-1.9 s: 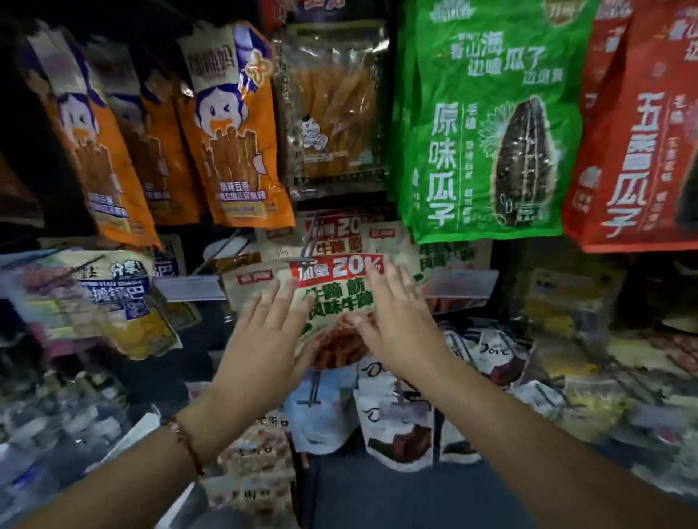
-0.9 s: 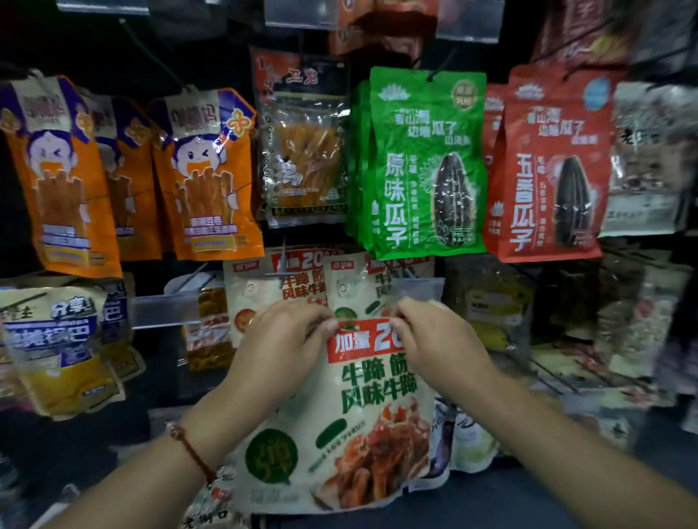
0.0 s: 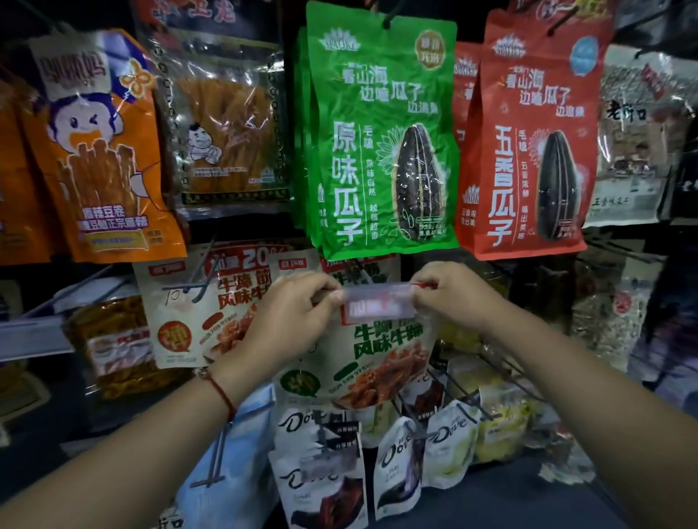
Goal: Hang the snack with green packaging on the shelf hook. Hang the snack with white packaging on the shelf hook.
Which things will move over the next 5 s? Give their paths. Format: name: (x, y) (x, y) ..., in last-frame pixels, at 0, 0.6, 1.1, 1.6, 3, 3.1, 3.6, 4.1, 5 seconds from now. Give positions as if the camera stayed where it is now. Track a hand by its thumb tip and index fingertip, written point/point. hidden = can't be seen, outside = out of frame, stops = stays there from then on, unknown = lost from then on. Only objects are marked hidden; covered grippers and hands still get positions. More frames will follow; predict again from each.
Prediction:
beef tendon snack bag with green lettering: (354, 349) (342, 333) (320, 317) stops
clear bag of yellow dried pineapple: (503, 420) (503, 420) (503, 420) (503, 420) (503, 420) (503, 420) (503, 420) (517, 408) (557, 480)
left hand: (342, 289)/(342, 297) (320, 292)/(323, 279) (358, 351)/(340, 319) (443, 404)/(420, 353) (516, 500)/(501, 459) (508, 524)/(488, 478) (535, 483)/(519, 431) (518, 425)/(510, 378) (536, 450)/(540, 446)
right hand: (407, 291)/(414, 304) (392, 298)/(396, 304) (394, 333)/(411, 280) (466, 405)/(477, 347) (521, 474)/(507, 427) (523, 499)/(514, 443) (533, 475)/(536, 427) (537, 414)/(549, 377) (589, 448)/(593, 455)

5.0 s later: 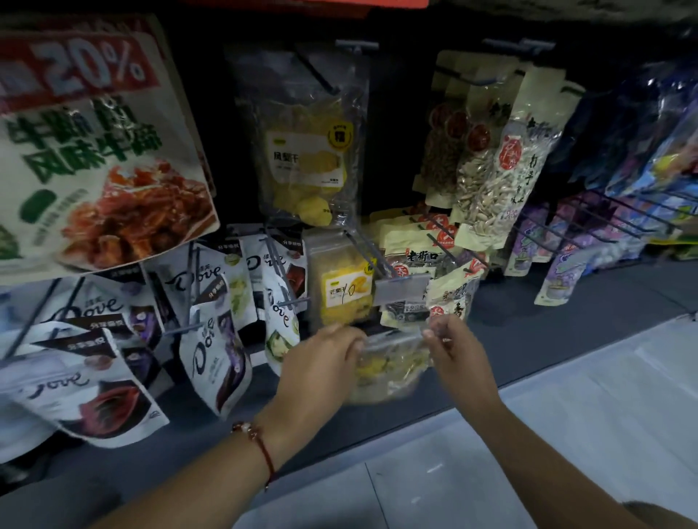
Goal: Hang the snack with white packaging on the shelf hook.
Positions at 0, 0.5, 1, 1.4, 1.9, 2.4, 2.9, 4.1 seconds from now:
clear bag of yellow dried pineapple: (384, 365) (361, 408) (332, 463) (291, 463) (253, 352) (334, 230) (343, 224) (323, 216)
left hand: (357, 336)/(367, 332) (323, 370)/(333, 360) (277, 392)/(287, 388) (250, 362)/(268, 326) (211, 244)/(224, 252) (293, 87)/(303, 100) (289, 159)/(298, 107) (234, 368)/(229, 295)
right hand: (427, 330)/(428, 337) (417, 364)/(407, 367) (385, 364)/(380, 375) (338, 335)/(338, 337) (305, 235)/(309, 232) (361, 90)/(366, 102) (360, 103)/(366, 107) (286, 378)/(263, 322)

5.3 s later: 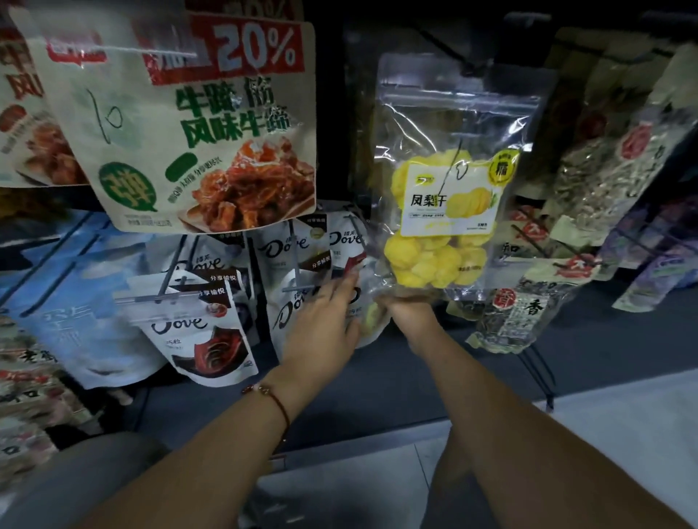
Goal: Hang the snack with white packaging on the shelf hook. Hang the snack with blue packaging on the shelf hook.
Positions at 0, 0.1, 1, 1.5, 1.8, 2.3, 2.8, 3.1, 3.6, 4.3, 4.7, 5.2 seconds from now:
white and green Dove pouch: (369, 309) (369, 312) (326, 423) (279, 423) (280, 365) (292, 344) (288, 350) (275, 371) (273, 368) (296, 319) (292, 309) (302, 294)
white and purple Dove pouch: (289, 314) (289, 314) (289, 314) (289, 314) (289, 314) (289, 314) (269, 288) (316, 375) (356, 461) (299, 377) (285, 365) (291, 354)
left hand: (358, 314)/(352, 266) (353, 311)/(353, 267) (287, 392)/(292, 386) (278, 372)/(269, 382) (269, 314)/(272, 326) (281, 296)/(284, 305) (282, 297)/(285, 308) (272, 315)/(277, 326) (263, 303)/(272, 315) (291, 287)/(301, 277) (287, 268)/(293, 268) (274, 299)/(279, 268)
right hand: (369, 287)/(384, 289) (368, 285)/(385, 286) (321, 398)/(337, 388) (284, 368)/(297, 368) (314, 325)/(318, 308) (313, 292)/(306, 252) (331, 297)/(305, 277) (312, 335)/(334, 324) (356, 396)/(359, 385) (311, 326)/(320, 325) (302, 322)/(311, 324) (296, 319)/(303, 324)

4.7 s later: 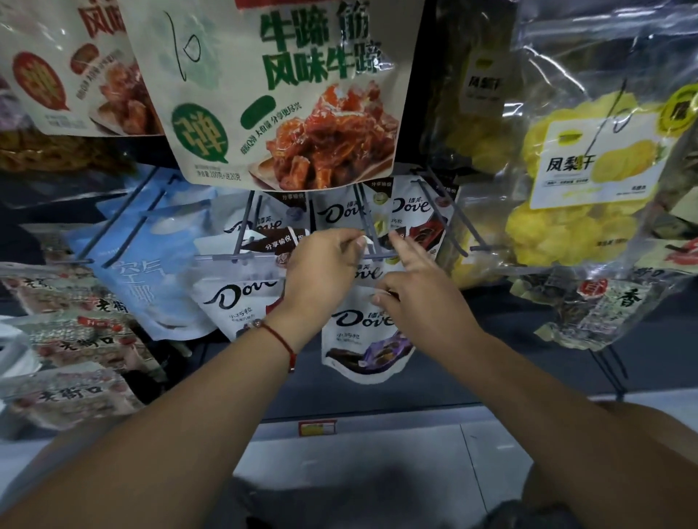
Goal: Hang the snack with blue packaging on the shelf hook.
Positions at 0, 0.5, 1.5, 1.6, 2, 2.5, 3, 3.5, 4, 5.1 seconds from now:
white and green Dove pouch: (362, 278) (373, 263) (356, 267) stops
white and purple Dove pouch: (365, 338) (368, 328) (205, 391) (200, 384) (199, 394) (215, 422) (385, 394) (456, 340) (435, 323) (442, 303)
white and dark red Dove pouch: (242, 292) (242, 292) (242, 292) (242, 292) (245, 284) (319, 360) (448, 368) (496, 307) (476, 299) (454, 282)
left hand: (359, 234)/(363, 234) (345, 267)/(349, 234) (210, 343)/(211, 354) (210, 335)/(208, 346) (198, 327)/(210, 328) (222, 329)/(243, 326) (409, 312)/(390, 320) (473, 263)/(450, 276) (443, 247)/(432, 259) (449, 253)/(432, 224)
right hand: (372, 293)/(379, 296) (364, 289)/(370, 296) (292, 271)/(284, 220) (275, 271)/(264, 214) (256, 261)/(266, 256) (304, 297)/(317, 302) (446, 313)/(456, 312) (496, 265)/(507, 265) (470, 252)/(483, 256) (472, 247)/(470, 245)

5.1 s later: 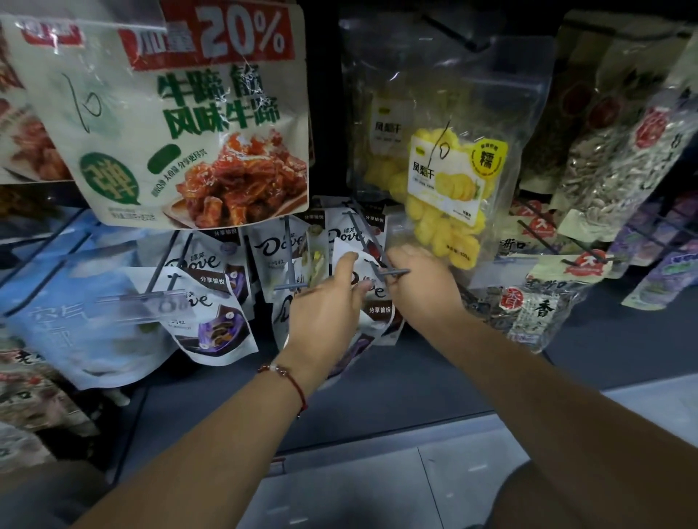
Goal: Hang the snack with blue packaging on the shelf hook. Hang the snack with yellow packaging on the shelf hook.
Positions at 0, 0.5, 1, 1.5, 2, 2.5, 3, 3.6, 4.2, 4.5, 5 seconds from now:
white and purple Dove pouch: (360, 327) (344, 398) (261, 421) (199, 389) (190, 339) (197, 338) (197, 337) stops
white and dark red Dove pouch: (384, 305) (365, 296) (368, 301) stops
left hand: (366, 279)/(351, 253) (362, 334)/(335, 351) (251, 395)/(246, 379) (154, 344)/(160, 351) (124, 301)/(129, 306) (133, 300)/(148, 296) (126, 298)/(140, 296) (161, 398)/(136, 334) (381, 410)/(369, 321) (531, 415)/(521, 318) outside
right hand: (393, 272)/(390, 270) (395, 351)/(388, 306) (264, 368)/(272, 376) (187, 337)/(197, 335) (182, 291)/(182, 289) (192, 293)/(195, 291) (197, 285)/(201, 277) (208, 361)/(223, 283) (404, 390)/(422, 323) (564, 408)/(599, 343) outside

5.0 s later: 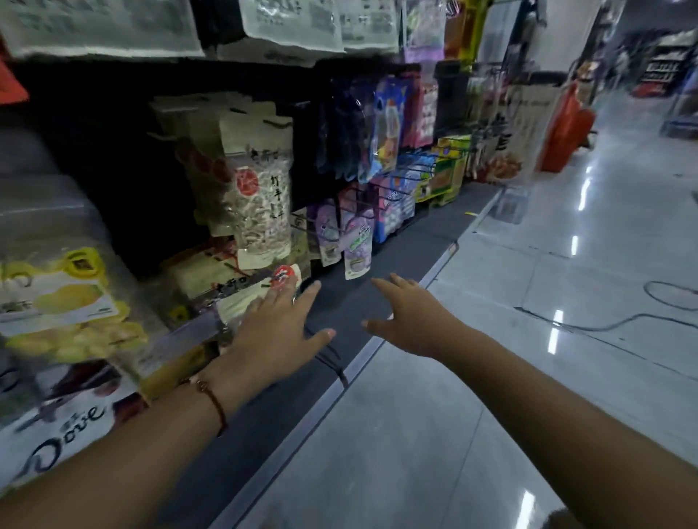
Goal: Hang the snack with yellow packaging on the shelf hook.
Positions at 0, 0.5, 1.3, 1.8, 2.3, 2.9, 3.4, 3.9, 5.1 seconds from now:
left hand: (334, 326)/(316, 273) (406, 221)/(386, 189) outside outside outside outside unknown
right hand: (360, 320)/(371, 273) (424, 216)/(424, 181) outside outside outside outside unknown

